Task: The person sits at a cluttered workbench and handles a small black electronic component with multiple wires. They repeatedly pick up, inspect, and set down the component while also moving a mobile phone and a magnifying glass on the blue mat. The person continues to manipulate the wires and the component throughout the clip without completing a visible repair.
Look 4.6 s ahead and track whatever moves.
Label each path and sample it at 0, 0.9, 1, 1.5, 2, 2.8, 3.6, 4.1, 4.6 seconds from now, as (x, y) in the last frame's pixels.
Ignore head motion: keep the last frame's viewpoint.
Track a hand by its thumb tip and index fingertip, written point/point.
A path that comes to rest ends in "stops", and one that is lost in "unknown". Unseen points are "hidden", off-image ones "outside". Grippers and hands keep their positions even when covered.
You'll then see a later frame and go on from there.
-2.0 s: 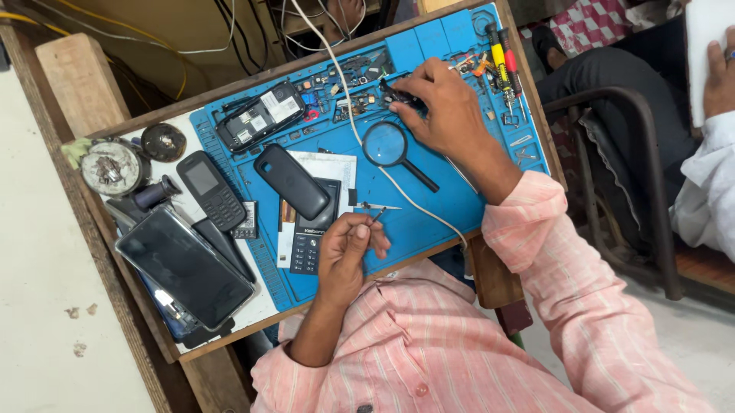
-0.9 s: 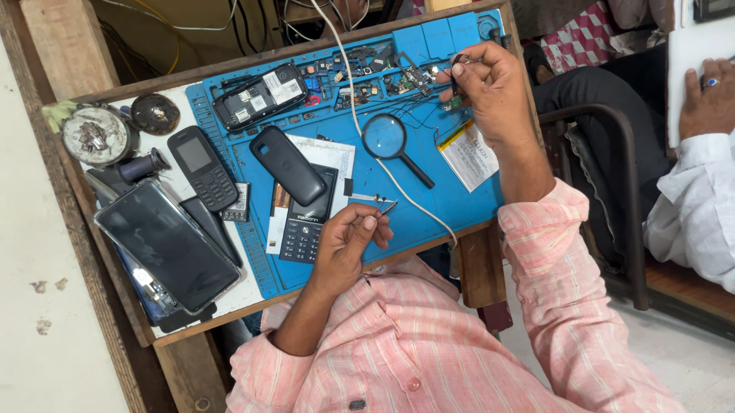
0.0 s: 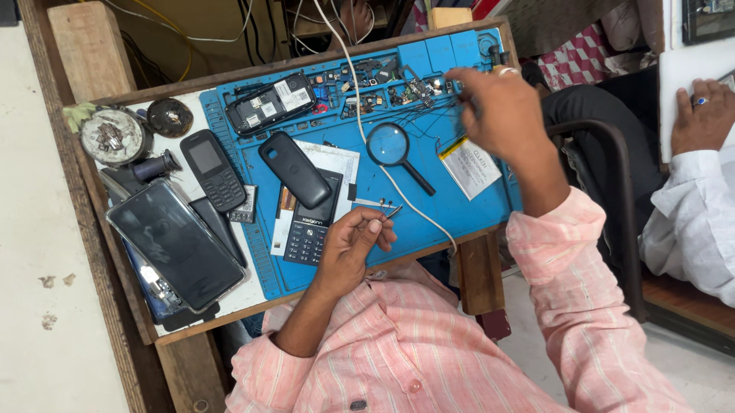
magnifying glass with black handle: (392, 148) (377, 201) (381, 202) (386, 229) stops
bundle of thin black wires: (390, 215) (378, 212) (379, 212) (363, 209) (372, 208) (378, 206) stops
black wires with small green circuit board: (431, 106) (431, 106) (431, 106) (431, 106) (431, 106) (427, 110) (440, 104) (446, 122) (446, 122)
left hand: (376, 223)/(389, 224) (366, 223)/(377, 221) (365, 223)/(375, 223) (352, 221)/(360, 217) (362, 220)/(371, 218) stops
right hand: (467, 102)/(449, 74) (381, 223)/(376, 172) (391, 199)/(396, 156) (399, 180)/(399, 153) (417, 147)/(428, 89) (417, 122)/(423, 102) (444, 76)/(440, 69) (440, 84)/(436, 77) (458, 95)/(442, 77)

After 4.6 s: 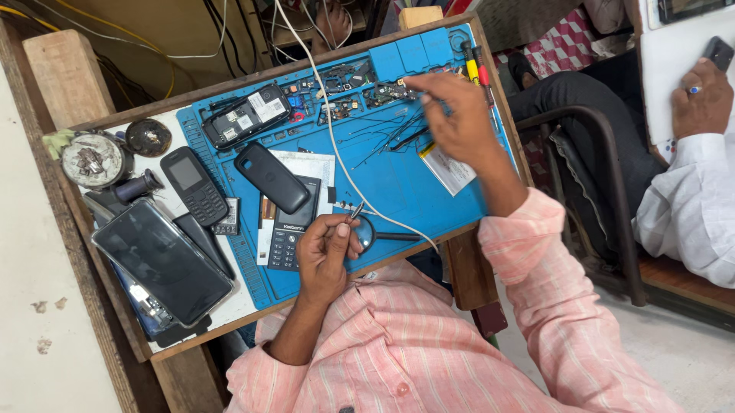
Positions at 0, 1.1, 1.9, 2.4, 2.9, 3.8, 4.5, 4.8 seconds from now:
bundle of thin black wires: (356, 212) (355, 212) (357, 211) (358, 215) (340, 204) hidden (358, 167) (363, 174)
black wires with small green circuit board: (409, 133) (406, 141) (367, 131) (364, 142) (367, 148) (392, 131) (357, 166) (372, 175)
left hand: (345, 227)/(356, 224) (345, 225)/(356, 223) (345, 226)/(356, 223) (347, 228)/(359, 225) (330, 218)/(345, 215) (371, 153)/(370, 139) (337, 150)/(368, 154) (322, 151)/(349, 167)
right hand: (425, 98)/(407, 81) (423, 136)/(419, 130) (385, 129)/(388, 122) (382, 148)/(375, 129) (384, 146)/(384, 139) (389, 135)/(388, 138) (366, 181)/(360, 159) (413, 146)/(405, 128)

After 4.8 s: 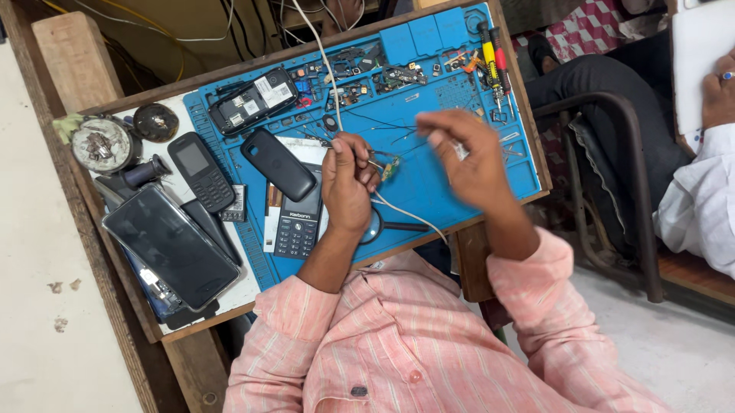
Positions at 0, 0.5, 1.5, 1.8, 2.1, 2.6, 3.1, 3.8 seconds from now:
bundle of thin black wires: (374, 164) (356, 173) (367, 158) (371, 158) (357, 157) (350, 158) (357, 156) (356, 165)
black wires with small green circuit board: (384, 168) (361, 178) (372, 162) (376, 163) (371, 166) (363, 170) (364, 162) hidden
left hand: (333, 139)/(360, 156) (317, 137)/(342, 163) (342, 131)/(365, 109) (350, 133)/(374, 111) (337, 136)/(359, 139) (325, 136)/(350, 138) (332, 139)/(355, 120) (334, 139)/(356, 146)
right hand: (428, 136)/(420, 117) (430, 132)/(425, 127) (450, 73)/(450, 75) (403, 112)/(406, 112) (367, 161)/(368, 151) (394, 100)/(383, 96) (365, 135)/(364, 123) (341, 99)/(335, 79)

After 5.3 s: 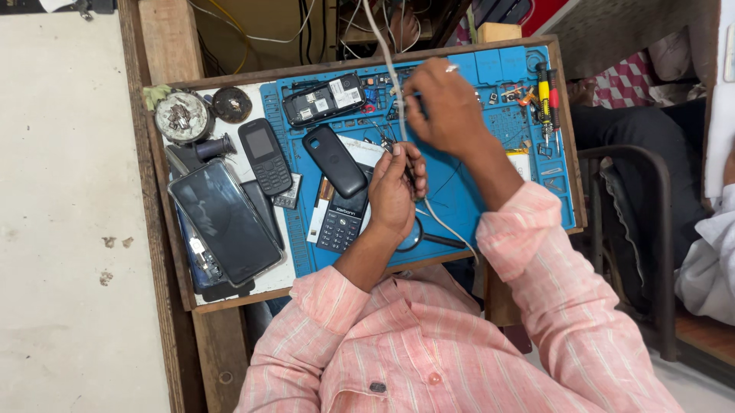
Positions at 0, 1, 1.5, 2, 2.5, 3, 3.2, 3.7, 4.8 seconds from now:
bundle of thin black wires: (404, 165) (410, 169) (416, 169) (423, 171) (418, 173) (415, 173) (408, 171) (421, 159) (422, 163)
left hand: (396, 144)/(413, 156) (402, 147)/(424, 144) (406, 147)/(426, 148) (410, 146)/(430, 147) (406, 148)/(423, 150) (406, 147)/(421, 155) (398, 145)/(413, 151) (433, 163)/(444, 176) (450, 174)/(452, 172)
right hand: (410, 100)/(413, 91) (420, 137)/(419, 139) (480, 153)/(476, 139) (452, 190)/(456, 177) (443, 179)/(447, 171) (450, 177)/(449, 177) (456, 172)/(455, 171) (472, 171)/(465, 170) (471, 175)/(463, 173)

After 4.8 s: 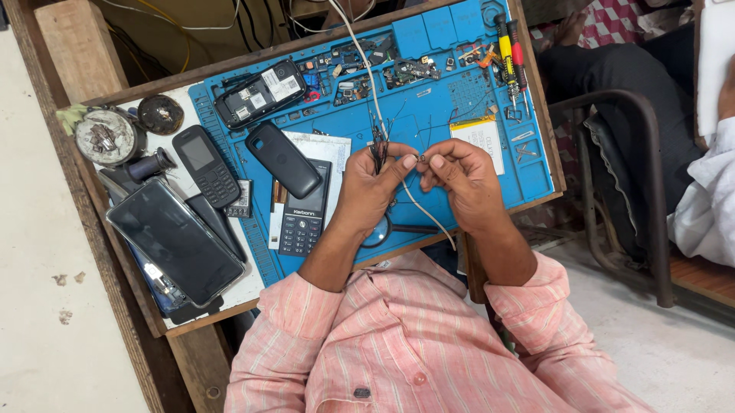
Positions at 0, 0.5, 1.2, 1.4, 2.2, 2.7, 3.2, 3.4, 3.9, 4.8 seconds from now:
bundle of thin black wires: (379, 150) (379, 150) (357, 135) (347, 137) (340, 141) (338, 140) (363, 156) (358, 136) stops
left hand: (410, 159)/(413, 156) (415, 165)/(412, 161) (358, 133)/(374, 161) (345, 133)/(361, 163) (347, 135)/(357, 164) (341, 133)/(358, 161) (339, 141)/(378, 152) (346, 139)/(375, 155) (331, 128)/(352, 167) (345, 127)/(357, 162)
right hand: (434, 158)/(426, 155) (424, 165)/(425, 153) (388, 55)/(386, 44) (410, 77)/(406, 70) (429, 131)/(422, 117) (419, 173)/(419, 170) (367, 154)/(371, 145) (366, 147)/(361, 135) (471, 110)/(466, 95) (485, 102)/(487, 93)

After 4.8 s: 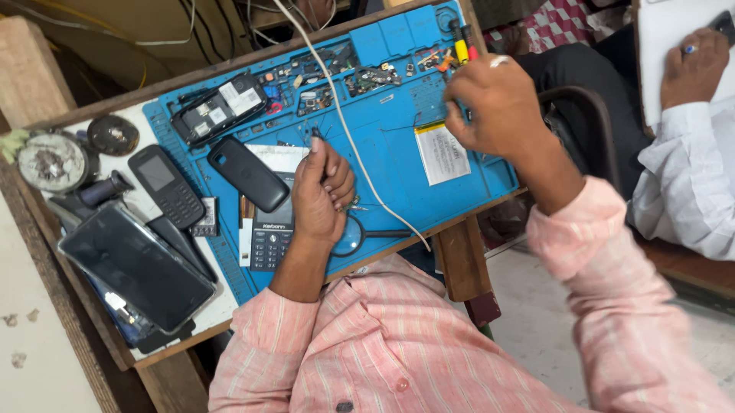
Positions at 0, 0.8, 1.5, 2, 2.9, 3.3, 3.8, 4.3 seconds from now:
bundle of thin black wires: (320, 149) (330, 171) (331, 180) (328, 182) (326, 178) (307, 170) stops
black wires with small green circuit board: hidden hidden (339, 187) (339, 188) (340, 188) (325, 182) stops
left hand: (310, 139)/(326, 173) (304, 145)/(334, 166) (303, 145)/(341, 146) (303, 144)/(336, 137) (283, 150)/(309, 143) (262, 146)/(284, 135) (264, 144)/(289, 132) (268, 145)/(295, 135)
right hand: (448, 105)/(449, 96) (425, 128)/(420, 117) (397, 123)/(397, 120) (333, 170)/(327, 141) (412, 164)/(369, 156) (371, 214)/(371, 186) (367, 210)/(368, 198) (370, 206)/(370, 202)

